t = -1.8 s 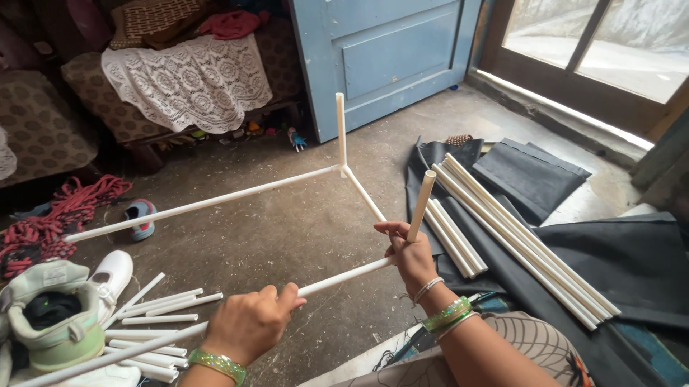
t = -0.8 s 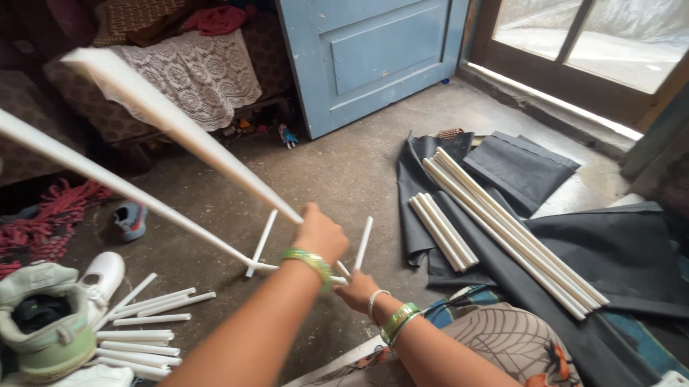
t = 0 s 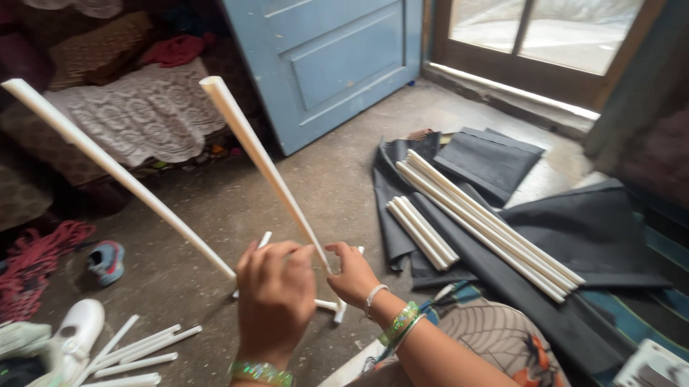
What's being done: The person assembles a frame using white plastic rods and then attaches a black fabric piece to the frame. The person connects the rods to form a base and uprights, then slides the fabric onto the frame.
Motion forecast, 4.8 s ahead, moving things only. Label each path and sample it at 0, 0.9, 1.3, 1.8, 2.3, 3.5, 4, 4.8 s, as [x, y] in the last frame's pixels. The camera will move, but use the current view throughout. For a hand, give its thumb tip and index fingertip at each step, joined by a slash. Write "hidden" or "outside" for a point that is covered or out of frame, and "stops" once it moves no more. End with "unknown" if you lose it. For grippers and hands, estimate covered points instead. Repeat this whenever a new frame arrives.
black fabric piece: [396, 199] [396, 199] [396, 195] [397, 179] [380, 152] [397, 199] [417, 162] [300, 110]
bunch of short white rods: [422, 232] [422, 232] [424, 209] [432, 229] [422, 227] [427, 256] stops
left hand: [310, 266]/[310, 252] [402, 281]/[392, 271] [409, 239]/[397, 232] [401, 189]/[390, 180] [371, 128]/[362, 116] [324, 251]/[325, 232] [327, 312]/[321, 305] [265, 291]/[285, 229]
right hand: [327, 273]/[330, 246] [421, 228]/[427, 217] [420, 239]/[420, 227] [411, 254]/[419, 238] [410, 261]/[420, 250] [457, 204]/[468, 179] [435, 153]/[438, 79] [280, 95]/[236, 91]

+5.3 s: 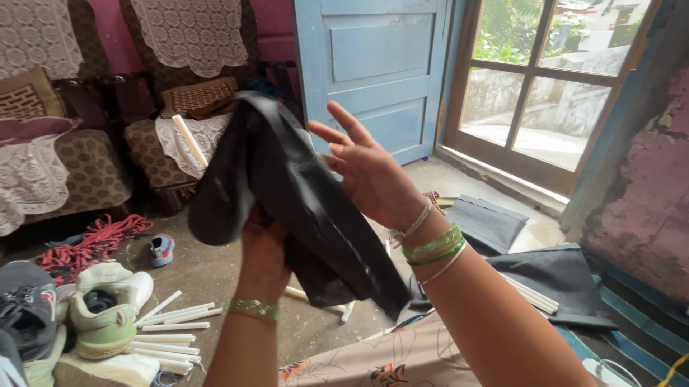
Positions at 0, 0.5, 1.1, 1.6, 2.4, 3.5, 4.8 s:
black fabric piece: [285, 183] [206, 166] [212, 56] [229, 63] [262, 33] [254, 116] [244, 123]
left hand: [299, 213]/[290, 188] [234, 186]/[197, 169] [228, 86]/[217, 72] [222, 76]/[200, 59] [251, 39]/[220, 13] [306, 110]/[299, 91] [311, 115]/[303, 88]
right hand: [339, 151]/[326, 113] [298, 220]/[295, 194] [312, 149]/[303, 138] [323, 105]/[315, 108] [329, 105]/[326, 100] [332, 102]/[330, 101] [336, 106]/[333, 105]

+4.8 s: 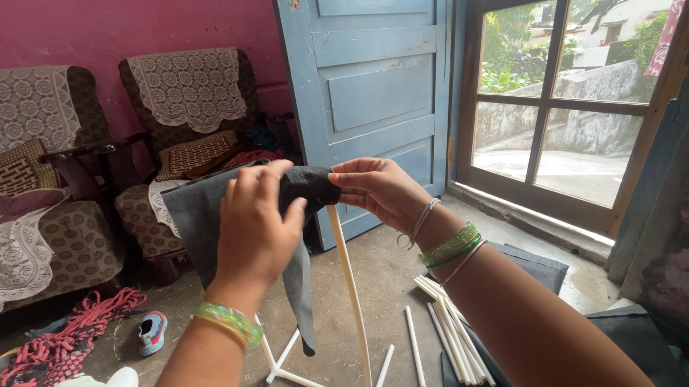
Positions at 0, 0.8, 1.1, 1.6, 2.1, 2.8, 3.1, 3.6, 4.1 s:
black fabric piece: [221, 215] [227, 218] [226, 220] [229, 221] [239, 222] [261, 203] [273, 203] [283, 198] [307, 217]
left hand: [303, 199]/[291, 167] [313, 203]/[312, 192] [320, 197]/[314, 190] [328, 200]/[317, 187] [322, 210]/[324, 195] [338, 212]/[333, 203] [339, 221]/[335, 212] [350, 233]/[343, 229] [323, 175]/[303, 201]
right hand: [335, 178]/[332, 174] [328, 194]/[323, 166] [324, 198]/[317, 170] [328, 194]/[323, 175] [333, 202]/[329, 187] [341, 208]/[343, 195] [343, 218]/[349, 199] [350, 227]/[352, 217] [347, 236]/[348, 227]

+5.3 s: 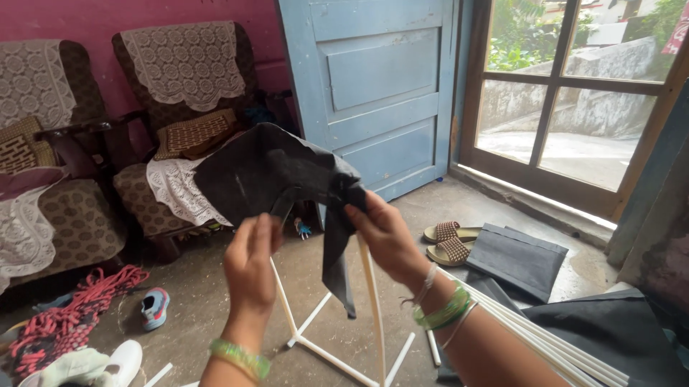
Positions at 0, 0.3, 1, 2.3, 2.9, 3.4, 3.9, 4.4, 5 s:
white plastic rod frame: [374, 296] [374, 296] [374, 296] [374, 296] [373, 297] [339, 290] [336, 293] [337, 291] [322, 271]
black fabric piece: [285, 172] [280, 188] [259, 113] [304, 201] [290, 192] [274, 201] [269, 208] [262, 218] [255, 218]
left hand: [266, 228]/[282, 233] [319, 308]/[342, 318] [203, 118]/[188, 79] [213, 169]/[224, 164] [205, 165]/[212, 143] [201, 175]/[200, 152] [200, 181]/[200, 160] [192, 186]/[202, 173] [188, 187]/[199, 174]
right hand: [345, 212]/[336, 207] [377, 214]/[358, 205] [381, 205]/[364, 204] [370, 190]/[390, 176] [241, 284]/[256, 255] [242, 280]/[255, 260] [236, 283]/[249, 258] stops

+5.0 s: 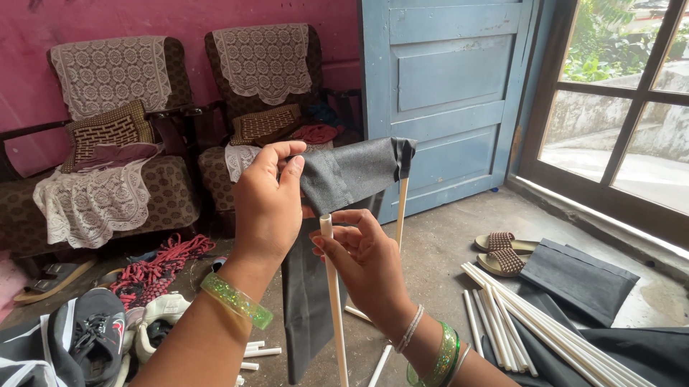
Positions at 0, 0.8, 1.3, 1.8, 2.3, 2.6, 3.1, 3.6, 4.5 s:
white plastic rod frame: [398, 239] [400, 250] [400, 257] [402, 218] [393, 261] stops
black fabric piece: [347, 188] [353, 188] [360, 197] [360, 184] [362, 255] [364, 247] [383, 251] [377, 249] [365, 241]
left hand: [301, 157]/[306, 148] [325, 193]/[315, 158] [319, 192]/[309, 168] [313, 189]/[309, 180] [320, 178]/[313, 169] [323, 178]/[305, 151] [339, 194]/[295, 135] [330, 195]/[284, 139] [323, 195]/[266, 149]
right hand: [323, 242]/[331, 221] [322, 237]/[330, 219] [321, 236]/[328, 216] [336, 221]/[336, 196] [335, 203]/[329, 188] [341, 187]/[334, 179] [342, 189]/[338, 172] [343, 194]/[330, 166] [339, 193]/[333, 143]

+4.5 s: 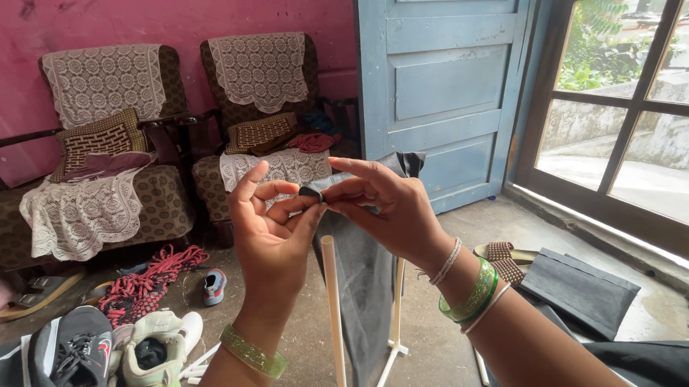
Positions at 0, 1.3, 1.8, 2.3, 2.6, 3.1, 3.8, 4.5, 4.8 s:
white plastic rod frame: [399, 279] [399, 279] [399, 279] [399, 279] [399, 279] [399, 279] [409, 218] [432, 244] [432, 243]
black fabric piece: [364, 258] [360, 262] [359, 261] [352, 261] [349, 261] [358, 273] [379, 203] [393, 203] [395, 205]
left hand: [320, 211]/[263, 164] [321, 208]/[282, 180] [322, 210]/[283, 185] [322, 212]/[278, 193] [317, 212]/[277, 197] [318, 233]/[282, 218] [324, 248]/[316, 235] [338, 236]/[320, 234] [339, 244]/[324, 237]
right hand: [337, 208]/[331, 158] [329, 210]/[334, 151] [327, 213]/[328, 154] [325, 216]/[327, 156] [326, 216]/[328, 157] [329, 226]/[326, 186] [326, 242]/[339, 233] [335, 230]/[364, 235] [336, 232]/[368, 243]

